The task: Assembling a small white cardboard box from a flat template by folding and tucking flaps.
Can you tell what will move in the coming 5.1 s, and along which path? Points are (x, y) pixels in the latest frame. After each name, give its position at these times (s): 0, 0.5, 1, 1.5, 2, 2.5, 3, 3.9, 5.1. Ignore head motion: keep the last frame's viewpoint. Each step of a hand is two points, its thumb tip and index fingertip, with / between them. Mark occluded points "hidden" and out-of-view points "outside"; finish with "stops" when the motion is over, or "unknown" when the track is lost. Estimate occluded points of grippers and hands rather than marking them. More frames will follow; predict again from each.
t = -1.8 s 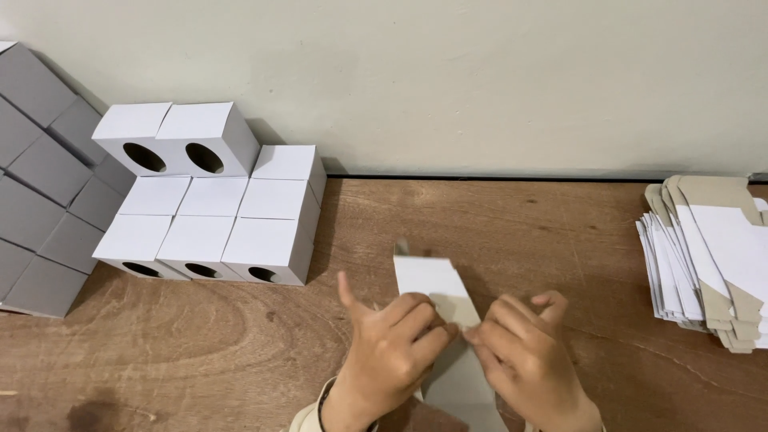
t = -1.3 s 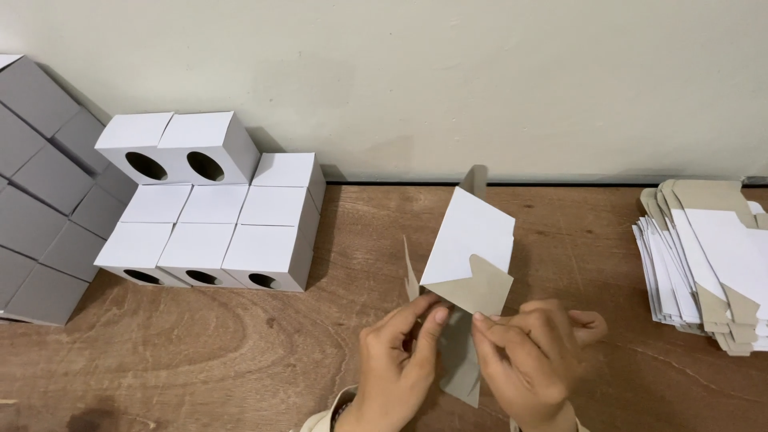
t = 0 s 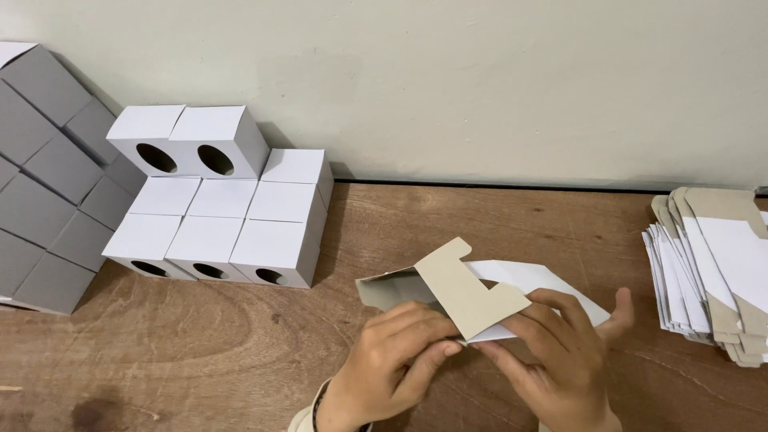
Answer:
white cardboard box template with oval window: (474, 298) (463, 323) (465, 317) (471, 316) (464, 310) (471, 326) (471, 324) (456, 316) (487, 332)
left hand: (459, 345)/(463, 333) (454, 351)/(449, 352) (455, 359)/(453, 358) (465, 363)/(461, 357) (466, 347)/(462, 345) (463, 358)/(446, 346) (447, 384)/(425, 337) (414, 337)/(375, 284) (456, 410)/(457, 372)
right hand: (476, 330)/(499, 323) (462, 353)/(484, 332) (464, 352)/(488, 336) (470, 347)/(495, 338) (471, 343)/(491, 334) (468, 355)/(493, 334) (478, 348)/(511, 336) (483, 362)/(525, 266) (539, 401)/(567, 331)

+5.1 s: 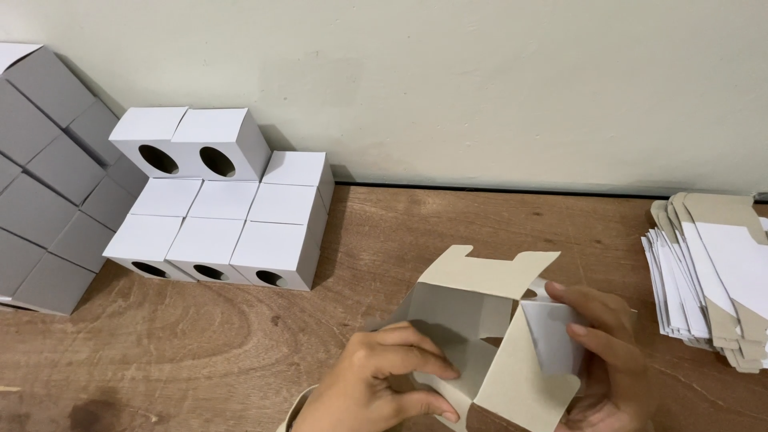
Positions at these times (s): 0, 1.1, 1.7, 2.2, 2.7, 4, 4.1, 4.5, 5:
white cardboard box template with oval window: (486, 336) (440, 281) (477, 303) (459, 271) (437, 293) (476, 313) (481, 315) (481, 312) (489, 314)
left hand: (455, 415)/(456, 377) (452, 326)/(437, 356) (471, 343)/(453, 326) (489, 336)/(386, 268) (452, 347)/(442, 285) (494, 349)/(506, 337) (496, 347)/(508, 341) (493, 344)/(506, 336) (513, 348)/(521, 341)
right hand: (538, 406)/(566, 336) (470, 351)/(504, 365) (502, 350)/(510, 341) (483, 329)/(487, 342) (474, 332)/(483, 346) (519, 344)/(521, 325) (524, 332)/(517, 357) (527, 329)/(514, 346) (536, 330)/(542, 369)

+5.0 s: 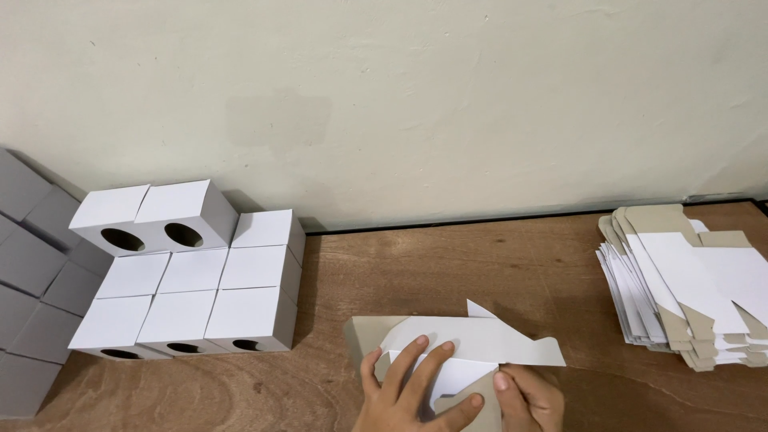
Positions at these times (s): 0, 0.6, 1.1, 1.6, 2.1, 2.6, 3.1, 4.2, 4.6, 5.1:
white cardboard box template with oval window: (454, 364) (455, 368) (451, 369) (443, 374) (436, 374) (409, 361) (437, 392) (444, 399) (429, 413) (402, 324)
left hand: (478, 396)/(481, 391) (480, 404)/(481, 397) (473, 416)/(478, 395) (460, 412)/(470, 394) (452, 412)/(460, 389) (437, 409)/(407, 356) outside/(428, 366) outside/(453, 372) (427, 407)/(417, 395) (394, 371)/(389, 382)
right hand: (498, 374)/(509, 410) (500, 377)/(494, 411) (489, 370)/(498, 414) (486, 372)/(473, 393) (482, 373)/(472, 394) (444, 393)/(463, 413) (492, 368)/(495, 365) (469, 369)/(460, 345) (439, 398)/(434, 385) (442, 356)/(446, 352)

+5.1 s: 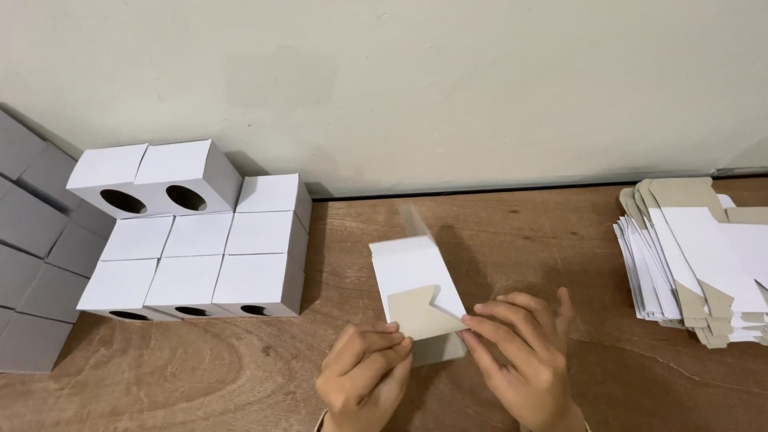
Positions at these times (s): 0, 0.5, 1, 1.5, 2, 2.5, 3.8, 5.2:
white cardboard box template with oval window: (420, 294) (432, 282) (467, 318) (439, 317) (426, 320) (419, 311) (395, 308) (441, 306)
left hand: (413, 342)/(408, 353) (433, 371)/(420, 388) (431, 406)/(396, 310) (469, 389)/(408, 293) (456, 377)/(412, 301) (453, 370)/(436, 319) (435, 352)/(402, 309) (377, 356)/(388, 339)
right hand: (461, 327)/(466, 323) (488, 373)/(451, 371) (504, 360)/(503, 396) (502, 359)/(483, 390) (503, 351)/(494, 382) (493, 343)/(499, 376) (470, 351)/(481, 364) (511, 325)/(511, 348)

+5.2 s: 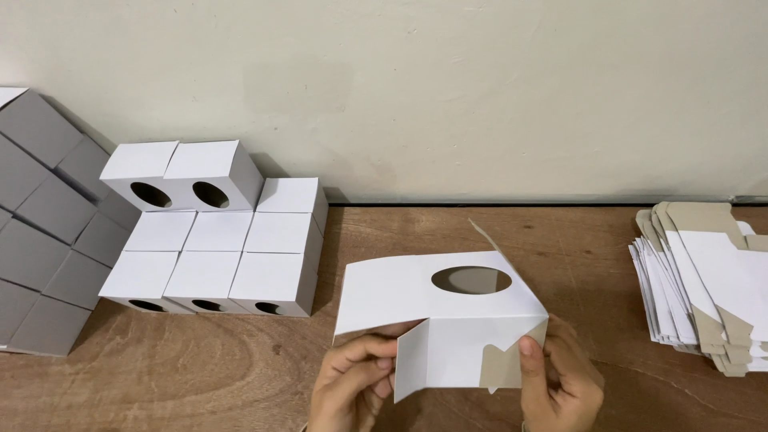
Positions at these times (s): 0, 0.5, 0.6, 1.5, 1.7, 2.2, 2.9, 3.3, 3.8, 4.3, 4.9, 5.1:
white cardboard box template with oval window: (456, 317) (453, 336) (455, 337) (444, 344) (440, 344) (461, 341) (471, 335) (468, 330) (469, 329) (426, 287) (487, 319) (460, 330)
left hand: (389, 363)/(401, 347) (419, 391)/(446, 346) (424, 372)/(446, 369) (410, 348)/(393, 400) (415, 355)/(389, 405) (432, 339)/(401, 380) (434, 346)/(408, 384) (433, 340)/(414, 374) (451, 378)/(414, 389) (432, 359)/(420, 359) (476, 384)/(468, 364) (420, 339)/(388, 315)
right hand: (526, 341)/(525, 364) (521, 354)/(521, 369) (515, 360)/(520, 377) (522, 371)/(489, 333) (516, 357)/(518, 393) (523, 351)/(525, 393) (540, 354)/(532, 402) (534, 355)/(505, 367) (551, 351)/(537, 399) (540, 324)/(567, 308) (551, 344)/(551, 325) (507, 391)/(501, 334)

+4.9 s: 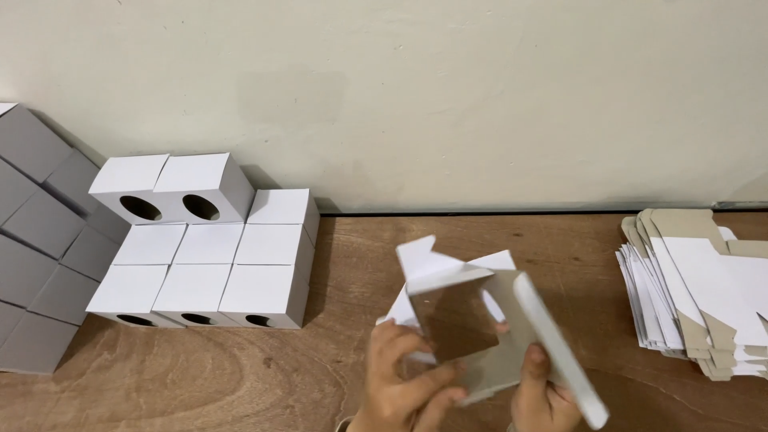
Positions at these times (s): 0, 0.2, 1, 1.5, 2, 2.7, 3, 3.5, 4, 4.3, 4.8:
white cardboard box template with oval window: (474, 326) (446, 338) (454, 354) (460, 354) (454, 361) (472, 355) (461, 354) (477, 355) (482, 358) (489, 361) (495, 353)
left hand: (462, 392)/(455, 372) (407, 348)/(375, 325) (402, 333)/(388, 318) (406, 343)/(405, 325) (400, 355)/(412, 325) (409, 347)/(408, 353) (396, 361)/(404, 345) (415, 354)/(411, 352) (398, 378)/(405, 374) (416, 365)/(412, 362) (423, 342)/(403, 343)
right hand: (537, 350)/(538, 331) (492, 398)/(486, 341) (480, 378)/(467, 356) (483, 368)/(464, 355) (474, 371)/(453, 355) (503, 364)/(490, 359) (477, 374)/(469, 363) (502, 362)/(496, 355) (519, 372)/(501, 360) (519, 371)/(512, 358) (524, 400)/(518, 364)

